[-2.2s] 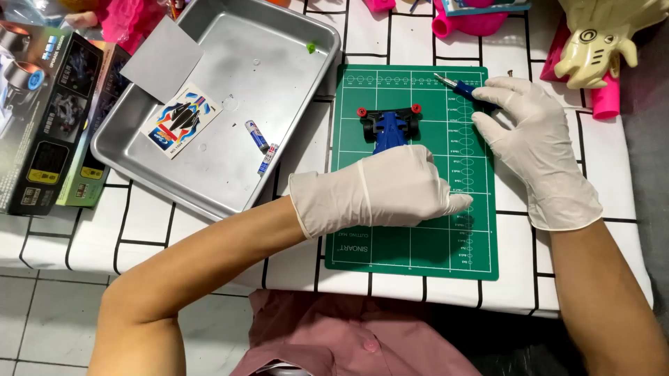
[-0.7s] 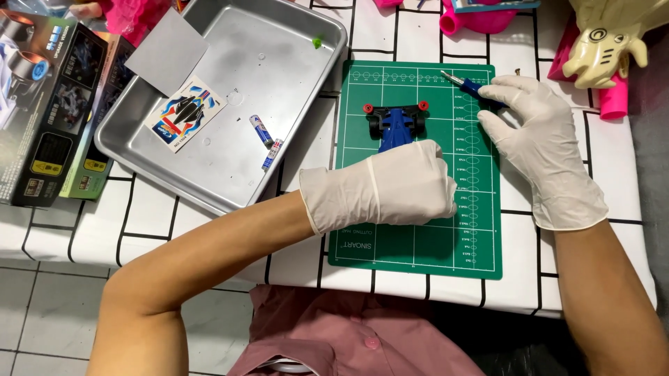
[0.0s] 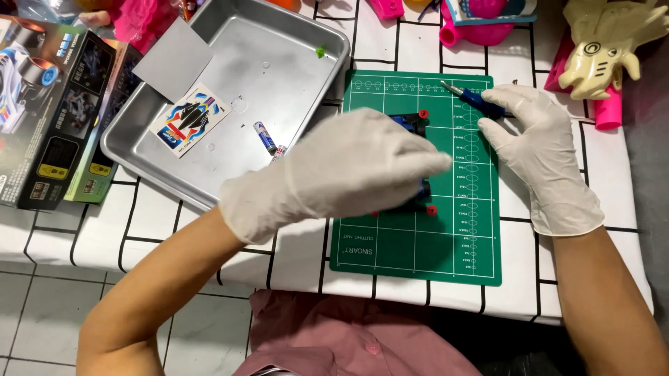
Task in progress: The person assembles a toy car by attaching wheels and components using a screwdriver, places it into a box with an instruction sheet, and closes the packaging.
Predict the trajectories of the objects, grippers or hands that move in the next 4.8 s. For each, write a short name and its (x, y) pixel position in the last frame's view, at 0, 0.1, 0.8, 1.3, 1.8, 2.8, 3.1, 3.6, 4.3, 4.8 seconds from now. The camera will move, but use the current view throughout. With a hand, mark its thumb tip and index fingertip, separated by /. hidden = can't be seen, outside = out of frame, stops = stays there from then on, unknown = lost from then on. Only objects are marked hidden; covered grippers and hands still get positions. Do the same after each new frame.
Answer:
blue-handled screwdriver: (476, 100) (476, 100) (479, 100) (481, 98) (478, 145) (446, 157) (442, 158) (443, 159) (417, 180) (384, 192)
tiny metal screw: hidden hidden hidden hidden hidden (396, 163) (398, 166) (396, 163) (379, 187) (366, 205)
left hand: (416, 161)/(435, 165) (363, 137)/(383, 105) (247, 126)/(244, 122) (275, 115)/(279, 112) (384, 148)/(390, 147) (390, 158)/(391, 157) (392, 163)/(393, 159) (392, 163)/(391, 153) (360, 199)/(363, 204) (373, 230)/(368, 208)
right hand: (483, 121)/(485, 92) (482, 123)/(486, 94) (486, 106)/(488, 94) (484, 103)/(488, 90) (478, 153)/(502, 127) (445, 169)/(461, 145) (447, 174)/(457, 135) (446, 174)/(468, 127) (426, 199)/(441, 157) (399, 201)/(398, 174)

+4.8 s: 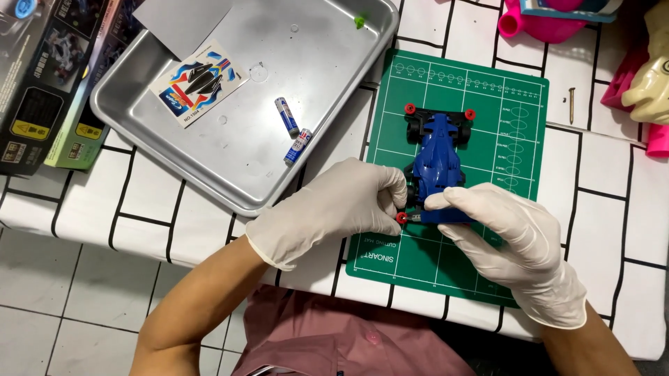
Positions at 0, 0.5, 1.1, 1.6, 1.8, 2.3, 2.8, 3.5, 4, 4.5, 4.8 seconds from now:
blue-handled screwdriver: (441, 216) (436, 216) (425, 218) (421, 219) (419, 219) (418, 218) (419, 219) (419, 221) (419, 221) (417, 222) (430, 229)
left hand: (396, 238)/(394, 213) (396, 237)/(396, 216) (399, 230)/(402, 222) (400, 229)/(402, 225) (399, 228)/(403, 224) (399, 229)/(403, 225) (397, 226)/(404, 223) stops
right hand: (440, 217)/(450, 190) (435, 218)/(438, 195) (445, 212)/(433, 197) (434, 221)/(434, 211) (437, 217)/(427, 212) (443, 223)/(428, 208) (432, 218)/(434, 212) (431, 226)/(433, 216) (431, 222)/(432, 214) (432, 228)/(427, 221) (426, 234)/(431, 214)

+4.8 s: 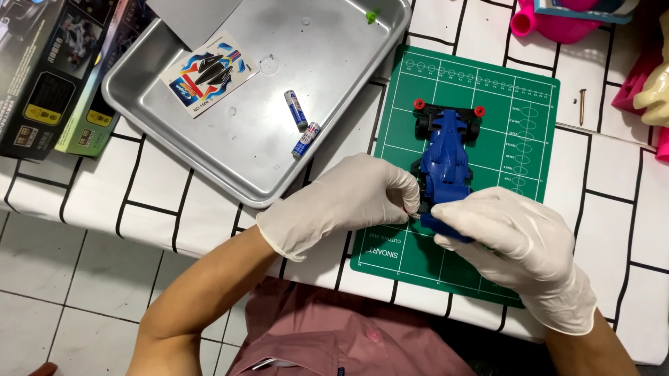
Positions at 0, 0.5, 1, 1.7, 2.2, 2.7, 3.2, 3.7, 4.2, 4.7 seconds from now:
blue-handled screwdriver: (440, 225) (501, 200) (588, 149) (587, 146) (582, 169) (542, 197) (526, 196) (547, 197) (542, 189) (540, 205)
tiny metal screw: hidden hidden hidden hidden hidden (461, 191) (458, 193) (470, 186) (468, 179) (465, 186)
left hand: (400, 219)/(412, 219) (402, 227)/(414, 212) (256, 52)/(258, 49) (286, 59)/(296, 55) (450, 170)/(460, 162) (450, 195)/(460, 179) (450, 193)/(458, 184) (466, 187)/(465, 177) (463, 175)/(457, 168) (464, 184)/(462, 161)
right hand: (435, 230)/(442, 209) (499, 205)/(523, 167) (606, 137)/(631, 102) (595, 138)/(641, 101) (596, 174)/(636, 133) (547, 207)/(575, 176) (527, 201)/(560, 169) (549, 204)/(584, 184) (546, 196)/(580, 178) (533, 215)/(577, 191)

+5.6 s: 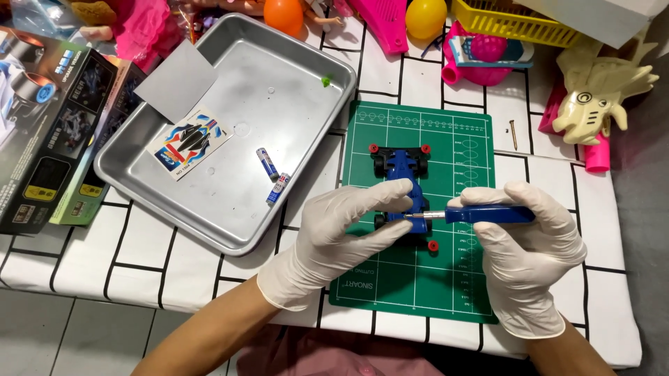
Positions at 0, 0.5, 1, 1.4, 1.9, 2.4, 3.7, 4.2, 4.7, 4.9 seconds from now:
blue-handled screwdriver: (477, 214) (470, 219) (470, 222) (465, 224) (445, 229) (442, 230) (468, 240) (462, 240) stops
tiny metal screw: (408, 215) (404, 216) hidden hidden hidden hidden (436, 245) stops
left hand: (414, 220)/(405, 184) (403, 207)/(400, 180) (401, 203)/(401, 178) (400, 207)/(405, 179) (400, 210)/(411, 181) (401, 217)/(414, 183) (415, 250)/(431, 203) (412, 248)/(430, 204) (417, 248)/(430, 201) (418, 250)/(431, 201)
right hand: (479, 224)/(510, 187) (470, 231)/(499, 197) (467, 234)/(499, 199) (464, 236)/(499, 202) (442, 229)/(439, 210) (443, 232)/(462, 207) (469, 239)/(475, 217) (464, 237)/(462, 218) (481, 246)/(473, 225) (476, 241)/(470, 226)

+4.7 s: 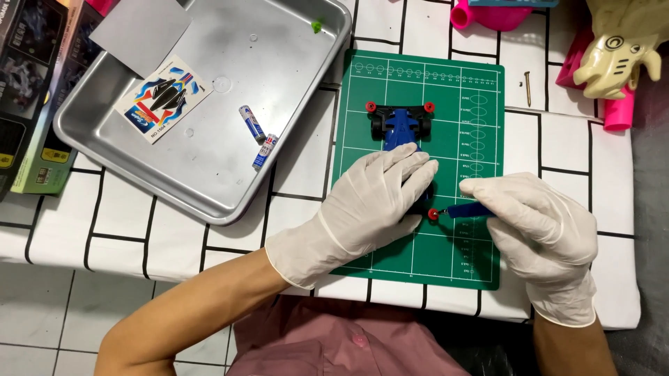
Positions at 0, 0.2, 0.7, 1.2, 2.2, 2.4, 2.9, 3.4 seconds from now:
blue-handled screwdriver: (466, 210) (465, 209) (465, 207) (464, 214) (470, 209) (472, 209) (487, 204) (539, 163)
left hand: (416, 215)/(432, 164) (417, 216)/(434, 164) (417, 217)/(432, 164) (417, 217)/(433, 163) (418, 217)/(431, 162) (418, 216)/(432, 162) (417, 217)/(432, 164) (373, 163)/(373, 126)
right hand: (487, 212)/(481, 189) (482, 206)/(477, 190) (483, 200)/(479, 190) (471, 213)/(476, 193) (477, 203)/(484, 184) (486, 209)/(488, 180) (485, 206)/(508, 173) (555, 151)/(570, 121)

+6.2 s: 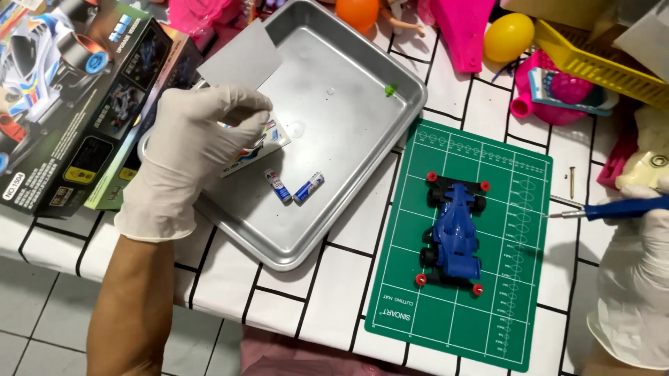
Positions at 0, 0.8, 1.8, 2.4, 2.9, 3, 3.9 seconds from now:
blue-handled screwdriver: (615, 210) (561, 271) (542, 272) (528, 270) (552, 257) (560, 243) (482, 165)
tiny metal screw: hidden (480, 247) (469, 246) (466, 241) (470, 232) (475, 219) (447, 179)
left hand: (264, 114)/(266, 106) (467, 238)/(471, 234) (467, 242)/(472, 241) (464, 237)/(470, 236) (453, 225)/(463, 200) (444, 219)/(458, 189) (433, 183)/(427, 156)
right hand: (657, 206)/(642, 182) (589, 290)/(591, 263) (558, 286)/(553, 256) (520, 269)/(539, 254) (552, 262)/(596, 243) (561, 246)/(604, 228) (477, 171)/(495, 139)

